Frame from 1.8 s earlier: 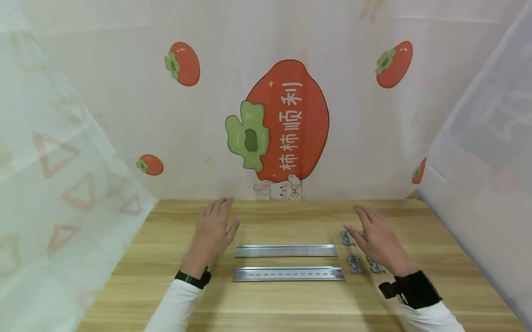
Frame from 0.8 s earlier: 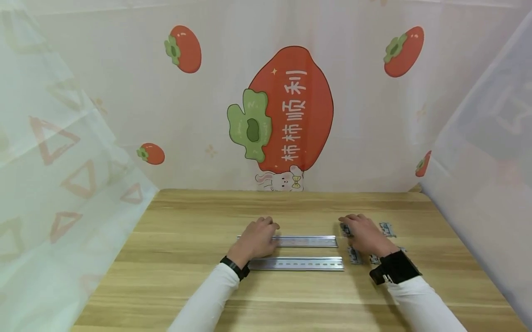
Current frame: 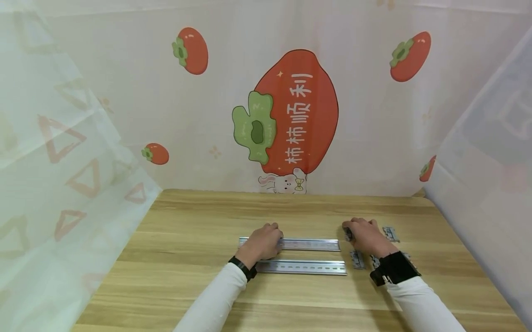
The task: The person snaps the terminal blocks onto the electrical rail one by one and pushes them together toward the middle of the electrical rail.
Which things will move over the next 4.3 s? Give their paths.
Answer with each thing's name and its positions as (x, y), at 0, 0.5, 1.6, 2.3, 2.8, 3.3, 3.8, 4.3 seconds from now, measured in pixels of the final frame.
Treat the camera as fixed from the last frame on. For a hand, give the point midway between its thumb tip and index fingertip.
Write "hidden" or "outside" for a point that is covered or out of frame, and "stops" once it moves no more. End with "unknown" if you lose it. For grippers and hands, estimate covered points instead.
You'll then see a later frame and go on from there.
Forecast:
gray terminal block: (348, 233) (344, 226) (320, 221) (304, 228) (294, 233) (290, 235) (288, 236) (286, 239)
right hand: (345, 234) (334, 226) (314, 220) (298, 229) (289, 234) (286, 235) (284, 235) (282, 240)

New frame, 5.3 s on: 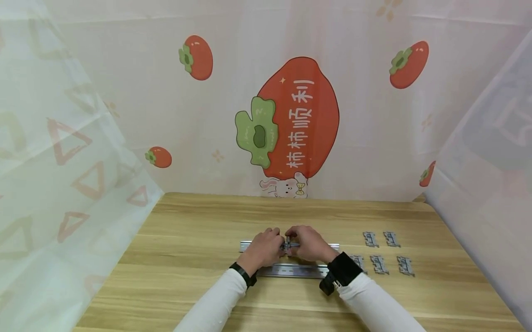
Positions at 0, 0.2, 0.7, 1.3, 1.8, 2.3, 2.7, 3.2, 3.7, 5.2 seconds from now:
gray terminal block: (371, 239) (371, 239) (371, 239) (371, 239) (371, 239) (369, 237) (370, 238) (370, 236) (366, 233) (340, 228)
right hand: (282, 245) (282, 245) (291, 244) (338, 235) (358, 236) (363, 240) (367, 242) (364, 242) (356, 233) (333, 229)

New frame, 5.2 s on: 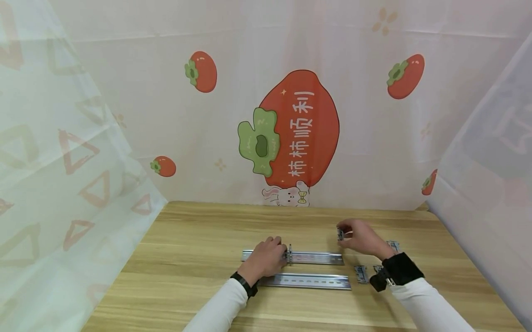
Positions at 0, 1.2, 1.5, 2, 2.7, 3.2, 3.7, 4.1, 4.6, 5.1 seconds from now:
gray terminal block: (341, 235) (301, 241) (297, 245) (296, 247) (292, 249) stops
right hand: (335, 237) (296, 243) (293, 246) (291, 248) (289, 248) (288, 251) (287, 253) stops

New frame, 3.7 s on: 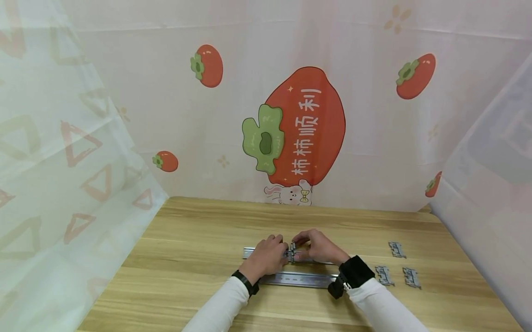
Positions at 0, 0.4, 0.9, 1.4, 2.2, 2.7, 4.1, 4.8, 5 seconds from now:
right hand: (289, 252) (289, 253) (289, 253) (289, 254) (289, 253) (289, 254) (331, 241) (380, 238) (384, 242)

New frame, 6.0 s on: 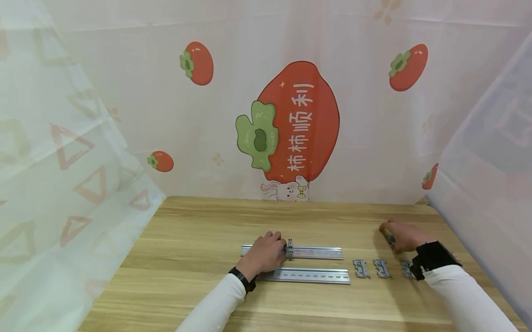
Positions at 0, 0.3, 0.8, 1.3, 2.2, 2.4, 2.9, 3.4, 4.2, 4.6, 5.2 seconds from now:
gray terminal block: (390, 239) (389, 238) (390, 239) (389, 239) (379, 233) (371, 231) (356, 227) (340, 229) (315, 236) (303, 240) (294, 244)
right hand: (385, 244) (384, 244) (385, 245) (386, 246) (372, 239) (365, 233) (352, 228) (336, 232) (312, 236) (300, 241) (291, 243)

